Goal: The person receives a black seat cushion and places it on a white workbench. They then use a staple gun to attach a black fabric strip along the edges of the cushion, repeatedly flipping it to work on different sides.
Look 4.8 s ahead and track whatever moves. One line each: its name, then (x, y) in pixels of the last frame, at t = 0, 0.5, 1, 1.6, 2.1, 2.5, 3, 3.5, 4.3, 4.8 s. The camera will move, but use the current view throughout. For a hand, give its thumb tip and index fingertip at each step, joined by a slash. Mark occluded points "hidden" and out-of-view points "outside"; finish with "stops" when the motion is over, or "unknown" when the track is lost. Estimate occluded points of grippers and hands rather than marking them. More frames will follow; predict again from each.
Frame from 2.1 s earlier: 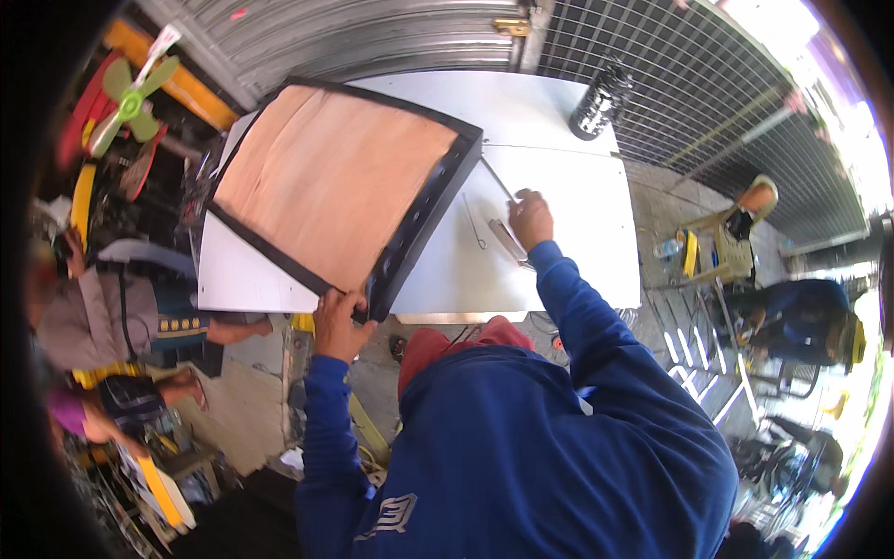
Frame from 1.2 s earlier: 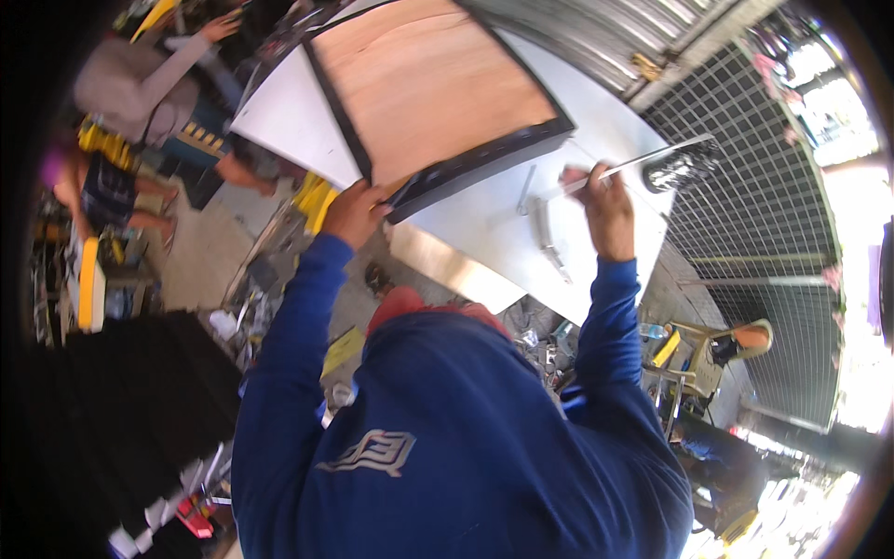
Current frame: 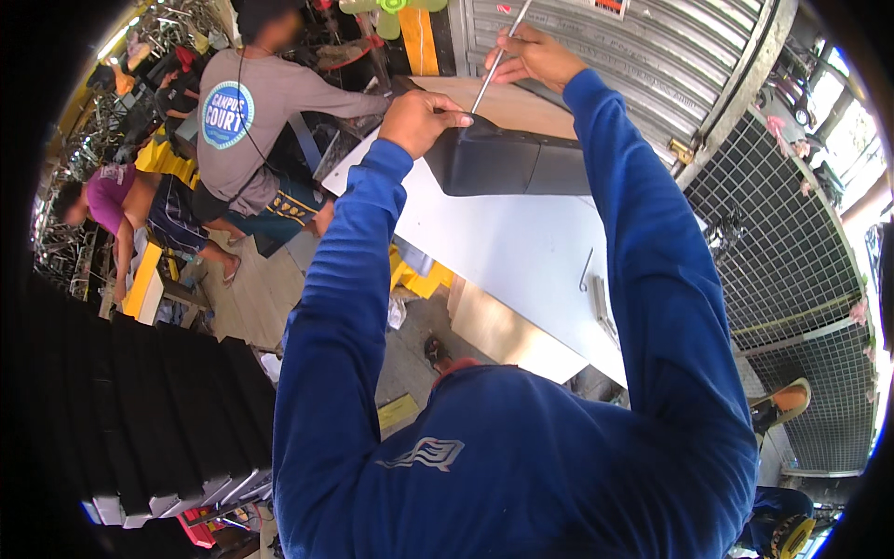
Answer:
black seat cushion with plywood back: (510, 140) (504, 130) (489, 133) (475, 135) (442, 135) (429, 111) (436, 74) (424, 85) (444, 134) (491, 172)
long thin metal rod: (503, 50) (532, 23) (534, 31) (406, 40) (376, 62) (378, 38) (372, 2) outside (405, 29) (588, 145)
left hand: (469, 121)/(456, 115) (470, 94)/(457, 90) (462, 100)/(456, 95) (434, 115)/(428, 106) (409, 115)/(402, 105) (405, 74)/(399, 67) (407, 29)/(407, 30) (394, 42)/(396, 43) (421, 99)/(419, 98) (467, 256)/(460, 253)
right hand: (498, 39)/(496, 46) (510, 27)/(509, 38) (508, 38)/(511, 45) (396, 63)/(406, 64) (377, 94)/(385, 96) (382, 57)/(378, 63) (385, 20)/(379, 29) (375, 30)/(376, 40) (391, 19)/(402, 36) (620, 188)/(622, 194)

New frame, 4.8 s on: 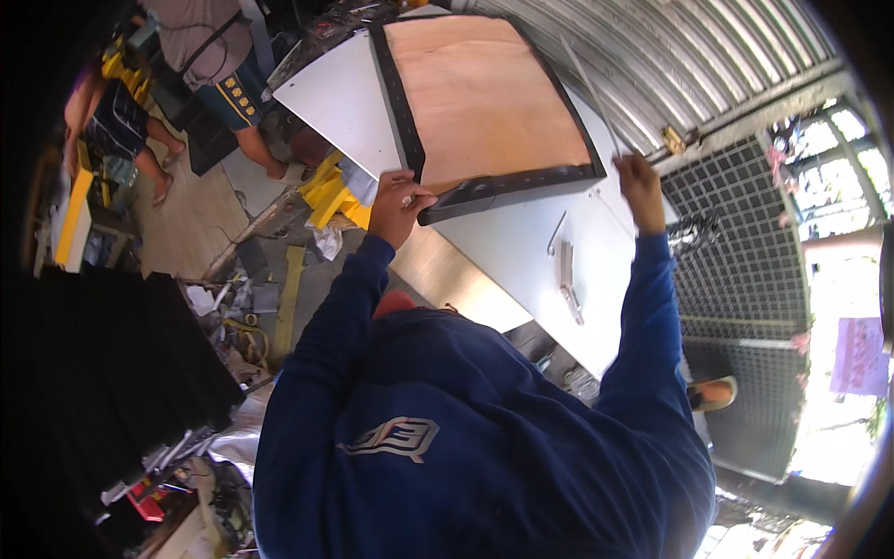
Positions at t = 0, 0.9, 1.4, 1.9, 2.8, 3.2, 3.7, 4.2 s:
black seat cushion with plywood back: (482, 109) (482, 105) (484, 117) (478, 103) (470, 128) (460, 111) (467, 101) (479, 125)
long thin metal rod: (598, 109) (611, 279) stops
silver metal stapler: (568, 279) (568, 279) (568, 279) (534, 261) (464, 226) (454, 234) (477, 233) (593, 279)
left hand: (434, 197)/(426, 192) (426, 205)/(414, 199) (438, 218)/(433, 212) (428, 207)/(407, 188) (429, 215)/(405, 181) (440, 206)/(416, 167) (482, 162)/(498, 150) (474, 187)/(477, 167)
right hand: (620, 162)/(617, 168) (439, 187)/(437, 169) (430, 205)/(412, 153) (439, 170)/(426, 142) (465, 243)/(474, 238) (450, 255)/(468, 254) (474, 250)/(487, 256) (531, 258)/(557, 250)

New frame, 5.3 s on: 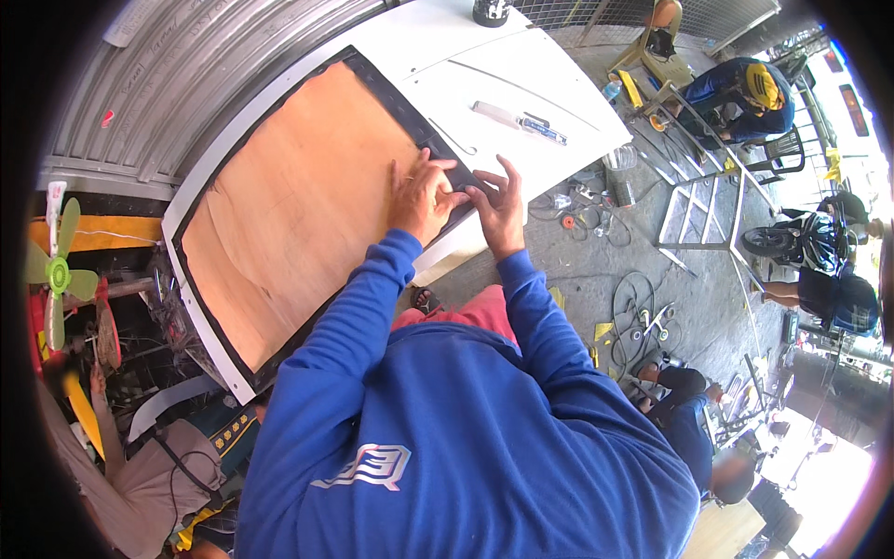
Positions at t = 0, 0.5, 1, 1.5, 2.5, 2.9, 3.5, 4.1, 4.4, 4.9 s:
black seat cushion with plywood back: (307, 217) (306, 205) (309, 192) (307, 206) (300, 213) (300, 213) (300, 213) (300, 213) (300, 213) (294, 225)
silver metal stapler: (520, 122) (516, 123) (506, 134) (479, 206) (469, 174) (474, 193) (510, 159) (485, 181) (491, 179) (501, 174)
left hand: (463, 198)/(449, 178) (441, 194)/(411, 131) (422, 206)/(394, 143) (446, 196)/(419, 141) (550, 126)/(570, 89) (689, 192)/(727, 171) (624, 152)/(643, 117) (573, 198)/(593, 165) (555, 139)/(573, 101) (239, 341)/(218, 362)
right hand: (471, 187)/(486, 164) (490, 124)/(495, 104) (489, 138)/(490, 130) (476, 225)/(495, 219) (488, 204)/(497, 195) (480, 206)/(497, 190) (518, 181)/(530, 169) (497, 196)/(511, 180) (520, 202)/(515, 186) (479, 157)/(495, 163)

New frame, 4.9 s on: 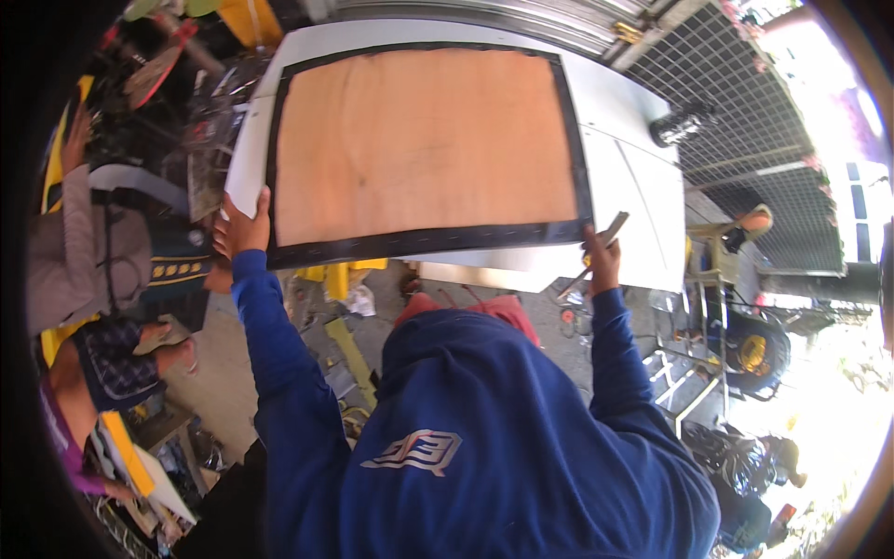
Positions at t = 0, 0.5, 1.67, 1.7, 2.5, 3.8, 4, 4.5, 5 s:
black seat cushion with plywood back: (426, 147) (426, 146) (467, 156) (468, 158) (461, 177) (468, 163) (464, 165) (474, 163) (467, 171)
silver metal stapler: (598, 252) (611, 170) (618, 201) stops
small metal hook tool: hidden hidden (556, 174) (556, 181) (540, 268) (524, 269) (520, 266) (521, 277) (522, 295)
left hand: (274, 190)/(234, 190) (315, 266)/(310, 257) (471, 272)/(420, 267) (477, 274)/(429, 266) (532, 276)/(499, 252) (527, 273)/(493, 252) (516, 268)/(488, 250) (525, 279)/(482, 256) (497, 303)/(463, 283)
right hand: (588, 227)/(592, 239) (602, 142)/(603, 157) (557, 187)/(560, 184) (557, 192)/(559, 187) (554, 271)/(540, 262) (537, 269)/(526, 263) (540, 270)/(531, 264) (520, 291)/(518, 289) (533, 296)/(525, 309)

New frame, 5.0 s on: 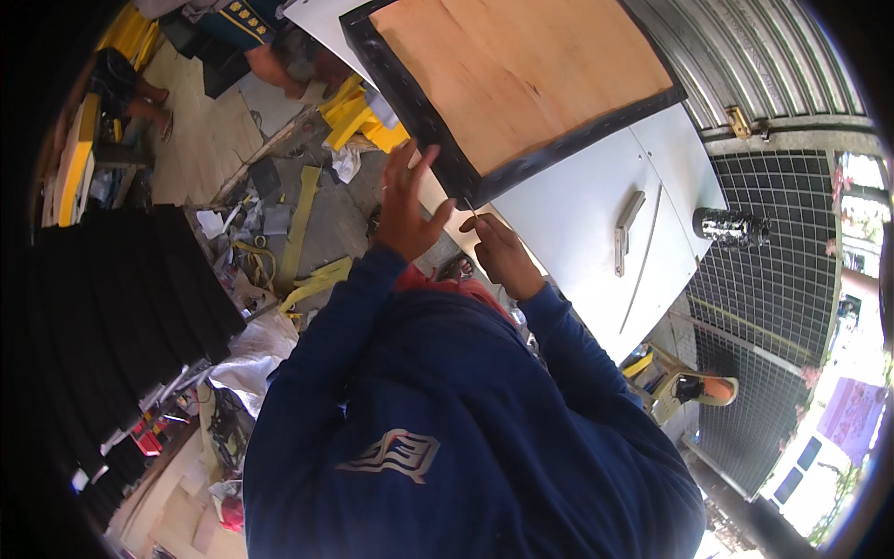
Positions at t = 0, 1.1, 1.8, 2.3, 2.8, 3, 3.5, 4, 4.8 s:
black seat cushion with plywood back: (514, 70) (497, 64) (510, 67) (509, 64) (503, 65) (501, 64) (498, 68) (499, 66) (520, 65)
left hand: (447, 205)/(432, 156) (471, 222)/(484, 168) (471, 222)/(486, 160) (471, 221)/(485, 162) (471, 223)/(485, 164) (469, 223)/(483, 164) (468, 222)/(484, 165) (471, 219)/(486, 164) (484, 190)/(494, 143)
right hand: (483, 222)/(467, 232) (465, 229)/(461, 225) (470, 228)/(459, 226) (475, 224)/(459, 224) (474, 232)/(471, 224) (474, 231)/(466, 222) (473, 233)/(467, 226) (458, 224)/(465, 218) (468, 207)/(465, 208)

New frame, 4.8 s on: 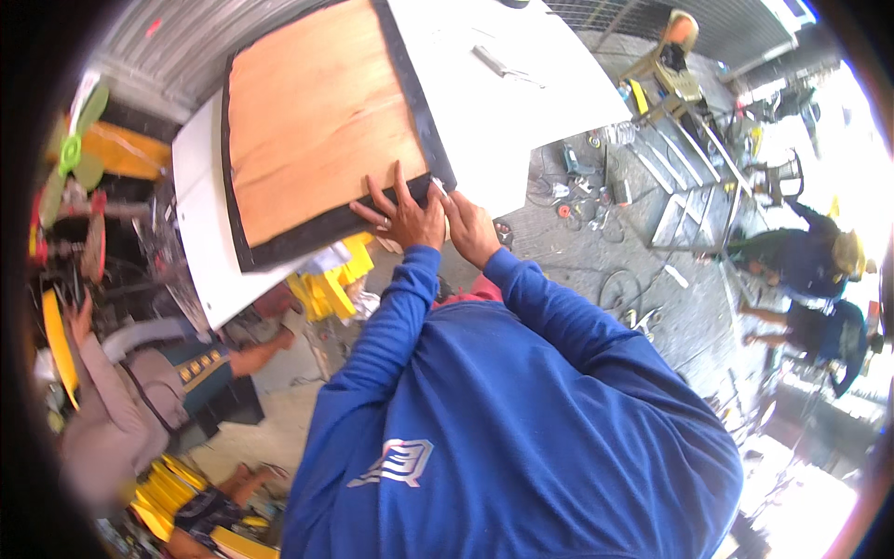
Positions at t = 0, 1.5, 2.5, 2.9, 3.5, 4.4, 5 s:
black seat cushion with plywood back: (328, 126) (324, 152) (329, 149) (329, 139) (327, 142) (330, 143) (321, 151)
small metal hook tool: (441, 189) (457, 196) (455, 197) (447, 191) (463, 176) (439, 193) (450, 200)
left hand: (436, 184)/(396, 164) (449, 175)/(399, 158) (442, 178)/(407, 150) (437, 175)/(404, 150) (417, 222)/(409, 191) (419, 194)/(412, 177) (433, 201)/(419, 179)
right hand: (448, 201)/(448, 205) (460, 198)/(457, 211) (460, 200)/(458, 217) (449, 198)/(445, 214) (456, 198)/(468, 185) (450, 199)/(443, 208) (454, 208)/(450, 225)

